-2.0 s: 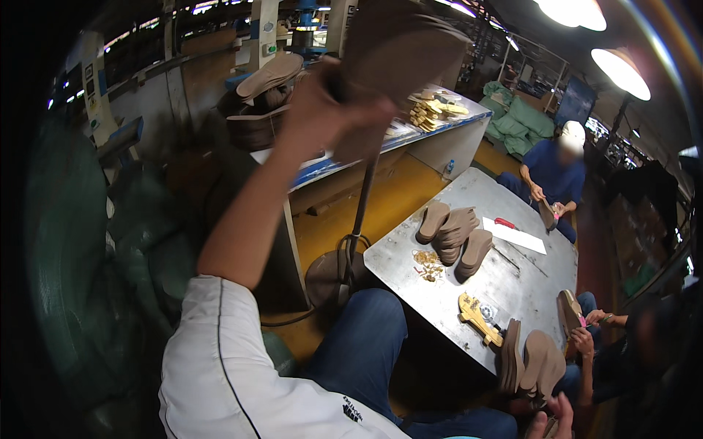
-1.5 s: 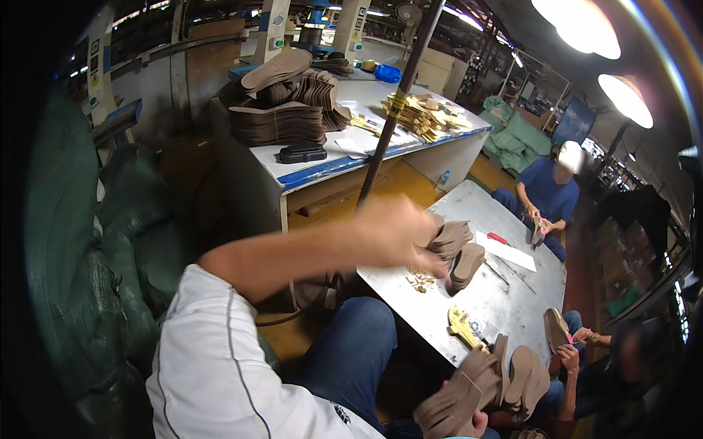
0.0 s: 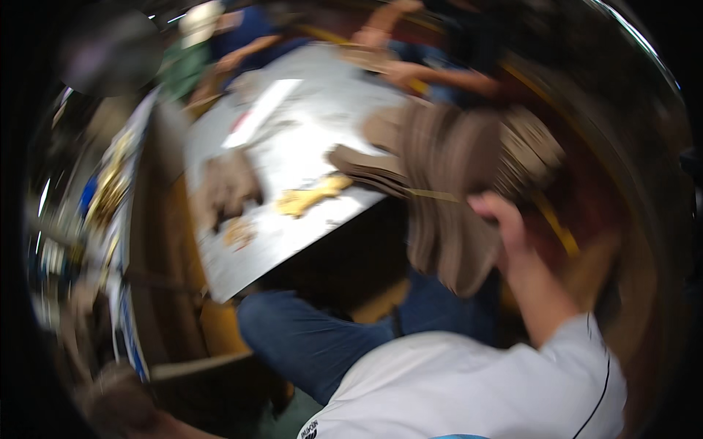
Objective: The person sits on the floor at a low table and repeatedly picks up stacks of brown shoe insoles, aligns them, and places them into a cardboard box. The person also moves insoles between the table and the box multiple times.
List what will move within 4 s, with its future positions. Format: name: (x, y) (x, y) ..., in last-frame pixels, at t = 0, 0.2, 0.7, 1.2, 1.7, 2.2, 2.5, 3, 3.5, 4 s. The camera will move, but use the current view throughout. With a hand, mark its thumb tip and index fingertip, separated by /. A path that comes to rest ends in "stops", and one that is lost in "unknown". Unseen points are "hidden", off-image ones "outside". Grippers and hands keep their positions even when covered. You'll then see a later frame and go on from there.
banded stack of brown insoles: (450, 192) (557, 203) (609, 329) (595, 322) (599, 322) (622, 301) (612, 283) (605, 278) (612, 274) (612, 274)
banded stack of brown insoles: (115, 397) hidden hidden hidden (364, 167) (344, 159) (354, 177) (342, 187) (516, 231) (631, 252)
left hand: (114, 417)/(100, 406) (124, 389)/(98, 342) (158, 227)/(175, 187) unknown
right hand: (477, 200)/(457, 207) (589, 227)/(575, 219) (612, 336)/(620, 315) (586, 334)/(600, 311) (588, 336)/(598, 314) (628, 293)/(626, 302) (611, 274)/(625, 293) (607, 273)/(612, 277) (542, 278)/(523, 233) (646, 255)/(644, 256)

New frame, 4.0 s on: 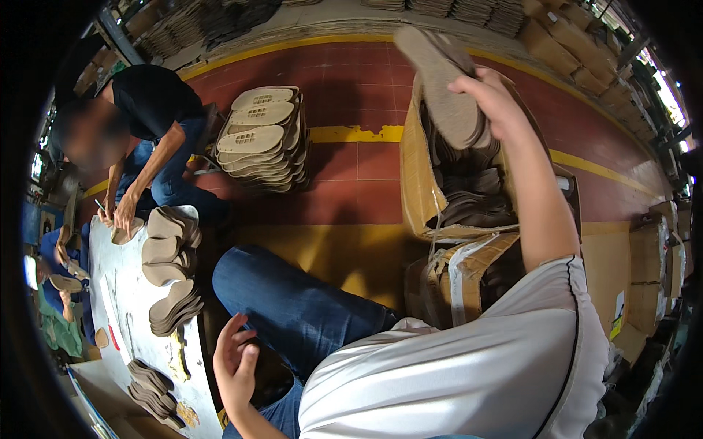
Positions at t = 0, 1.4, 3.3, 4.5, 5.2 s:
banded stack of brown insoles: (445, 88) (469, 127) hidden hidden hidden
left hand: (255, 343)/(236, 316) (271, 370)/(252, 352) unknown
right hand: (451, 82)/(458, 78) (463, 126)/(485, 112) (129, 208)/(109, 193) (174, 390)/(159, 373) (179, 361)/(164, 306)

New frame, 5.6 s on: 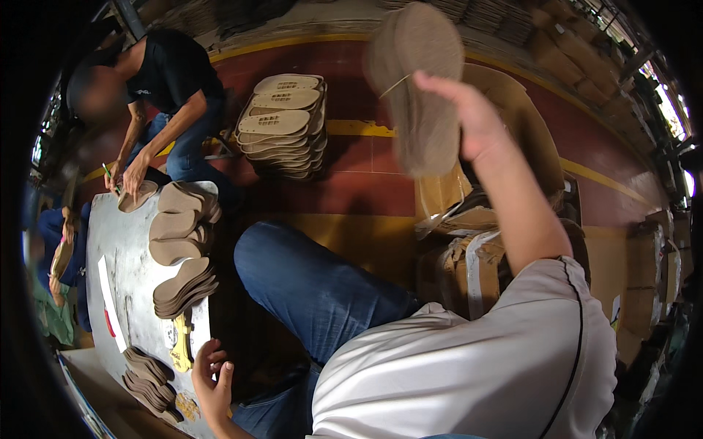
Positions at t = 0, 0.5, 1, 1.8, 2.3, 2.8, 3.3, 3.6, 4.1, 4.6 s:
banded stack of brown insoles: (417, 90) (497, 137) (466, 132) (458, 119) (458, 119) (458, 119) (458, 119) (458, 119) (458, 119) hidden
white paper slip: hidden hidden hidden hidden hidden hidden (502, 127) (502, 126) (504, 83) (234, 316)
left hand: (229, 364)/(213, 342) (255, 382)/(245, 379) (245, 384)/(231, 391) (246, 389)/(232, 399) (253, 395)/(236, 404) (253, 400)/(235, 407) (255, 398)/(240, 408) (254, 394)/(243, 406) (259, 383)/(250, 391) (267, 386)/(262, 378)
right hand: (418, 75)/(398, 84) (505, 151)/(501, 116) (460, 126)/(481, 127) (470, 126)/(476, 119) (501, 125)/(502, 124) (498, 116)/(504, 118) (506, 115)/(504, 124) (504, 117)/(505, 128) (509, 97)/(517, 91) (245, 266)/(213, 239)

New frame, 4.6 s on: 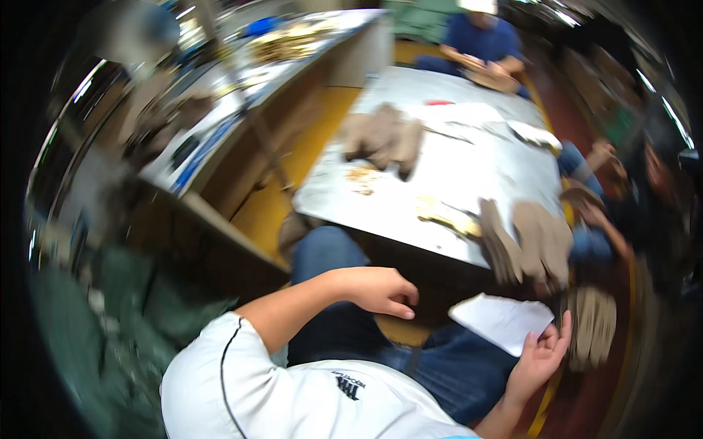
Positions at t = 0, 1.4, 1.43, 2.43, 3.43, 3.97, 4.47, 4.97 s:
banded stack of brown insoles: hidden (127, 116) (127, 112) (330, 238) outside outside hidden hidden
white paper slip: (501, 322) (415, 317) (417, 316) (388, 191) stops
left hand: (410, 317)/(409, 305) (133, 114)/(135, 126) (133, 112)/(136, 123) (294, 239)/(360, 234) (385, 249)/(399, 236) (346, 228)/(342, 225) (344, 243)/(342, 237) (229, 131)/(227, 133)
right hand: (531, 335)/(556, 312) (431, 297)/(433, 294) (434, 297)/(436, 295) (412, 228)/(419, 222) outside outside outside (611, 316)/(619, 305)

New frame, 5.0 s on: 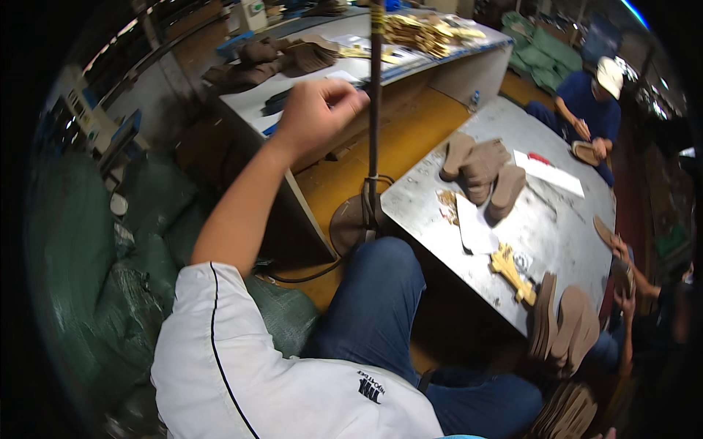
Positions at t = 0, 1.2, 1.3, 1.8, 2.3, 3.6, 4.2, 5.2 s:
banded stack of brown insoles: (256, 53) (248, 50) (246, 44) (374, 32) (539, 418) hidden hidden hidden
banded stack of brown insoles: (242, 76) (242, 76) (242, 76) (242, 76) (242, 76) (242, 76) (242, 76) (240, 55)
left hand: (359, 99)/(353, 100) (246, 36)/(246, 41) (238, 37)/(239, 40) (305, 110)/(346, 68) (505, 422)/(544, 374) (425, 133)/(429, 135) (224, 78)/(209, 77) (229, 74)/(226, 55)
right hand: (600, 419)/(609, 413) (520, 362)/(521, 355) (521, 361)/(522, 355) (523, 342)/(535, 301) (519, 432)/(557, 420) outside (513, 357)/(515, 351) (476, 345)/(478, 340)

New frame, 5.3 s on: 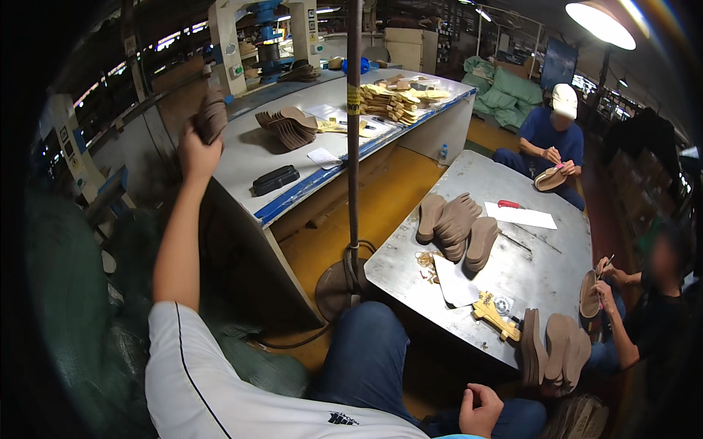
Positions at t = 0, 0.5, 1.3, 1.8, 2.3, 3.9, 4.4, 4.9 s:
banded stack of brown insoles: (211, 116) (497, 346) hidden hidden hidden hidden hidden hidden
banded stack of brown insoles: (288, 127) (288, 127) (288, 127) (288, 127) (288, 127) (288, 127) (288, 127) (304, 120)
left hand: (224, 136)/(210, 114) (459, 376)/(468, 388) (453, 364)/(461, 363) (436, 357)/(444, 354) (424, 350)/(432, 342) (439, 259)/(443, 257) (276, 118)/(304, 96) (290, 124)/(310, 110)
right hand: (472, 389)/(473, 384) (534, 376)/(501, 341) unknown

